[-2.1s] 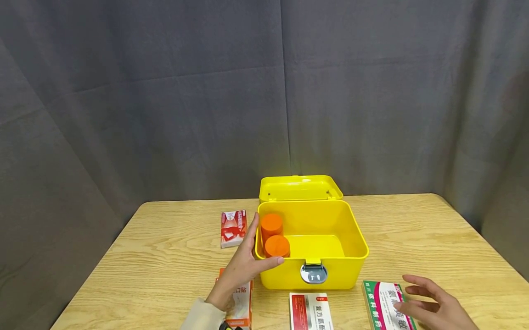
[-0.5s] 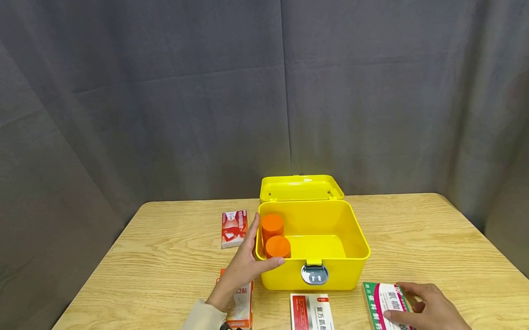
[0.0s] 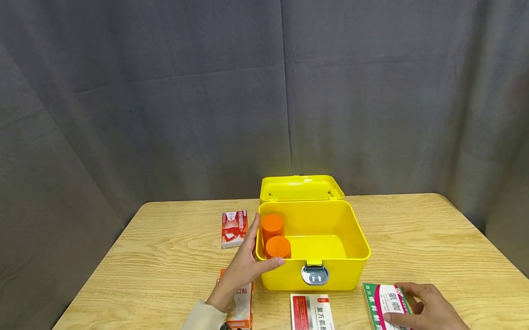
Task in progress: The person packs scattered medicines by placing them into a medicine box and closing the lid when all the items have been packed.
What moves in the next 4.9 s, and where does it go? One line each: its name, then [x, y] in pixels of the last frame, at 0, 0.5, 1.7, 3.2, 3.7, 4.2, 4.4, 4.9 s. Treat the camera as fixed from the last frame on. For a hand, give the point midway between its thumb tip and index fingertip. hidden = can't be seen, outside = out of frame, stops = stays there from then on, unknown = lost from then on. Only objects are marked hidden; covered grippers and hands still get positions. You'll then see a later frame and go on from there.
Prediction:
green, pink and white medicine carton: [389, 313] [389, 313] [387, 315] [398, 309] [407, 298] [408, 291] [408, 288] [406, 279]
right hand: [383, 292] [383, 291] [382, 295] [398, 275] [408, 259] [411, 254] [411, 253] [408, 243]

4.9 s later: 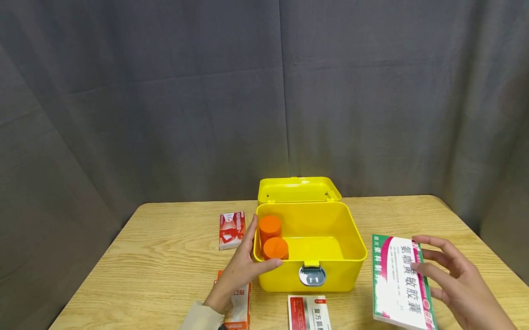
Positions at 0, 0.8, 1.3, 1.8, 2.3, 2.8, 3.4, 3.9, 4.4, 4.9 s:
green, pink and white medicine carton: [402, 280] [379, 261] [371, 251] [359, 244] [350, 238] [343, 233] [335, 226] [334, 221] [329, 221] [324, 225]
right hand: [404, 244] [384, 228] [378, 220] [368, 217] [359, 212] [352, 209] [345, 204] [342, 200] [339, 201] [334, 205]

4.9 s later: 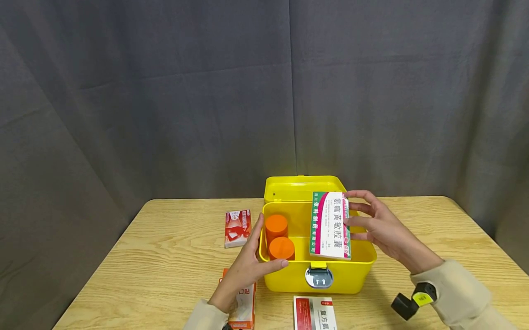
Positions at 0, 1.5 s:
green, pink and white medicine carton: [330, 225] [321, 234]
right hand: [340, 205] [327, 216]

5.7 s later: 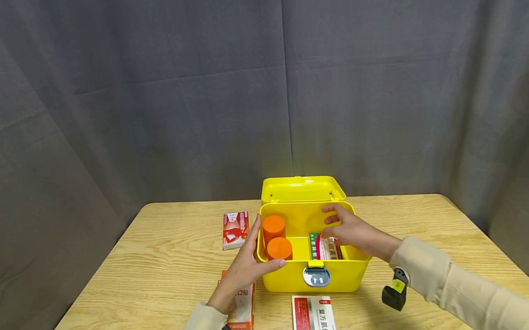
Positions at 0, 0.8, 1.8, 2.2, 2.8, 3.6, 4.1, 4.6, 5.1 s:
right hand: [320, 220] [323, 208] [329, 208] [332, 212] [341, 216] [356, 234] [363, 245] [361, 260] [351, 284]

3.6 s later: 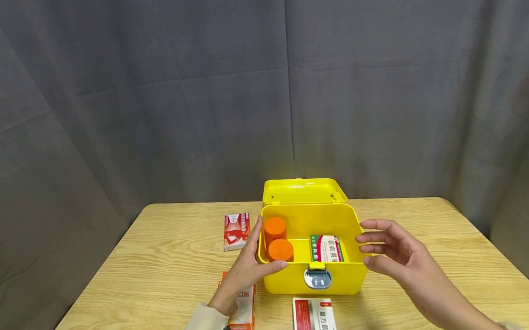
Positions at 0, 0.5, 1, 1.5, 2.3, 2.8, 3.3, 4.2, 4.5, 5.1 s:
right hand: [357, 235] [364, 247] [362, 262] [352, 286] [336, 298] [326, 301] [323, 306] [318, 307] stops

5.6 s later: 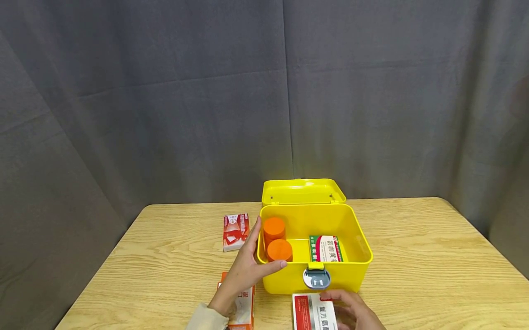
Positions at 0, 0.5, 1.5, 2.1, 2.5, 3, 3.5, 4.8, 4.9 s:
white medicine carton with red stripe: [315, 319] [316, 322] [317, 324] [316, 324] [325, 320] [329, 306] [335, 290] [336, 244] [336, 244]
right hand: [319, 304] [321, 307] [325, 302] [326, 302] [331, 295] [336, 277] [340, 258] [339, 223] [339, 223]

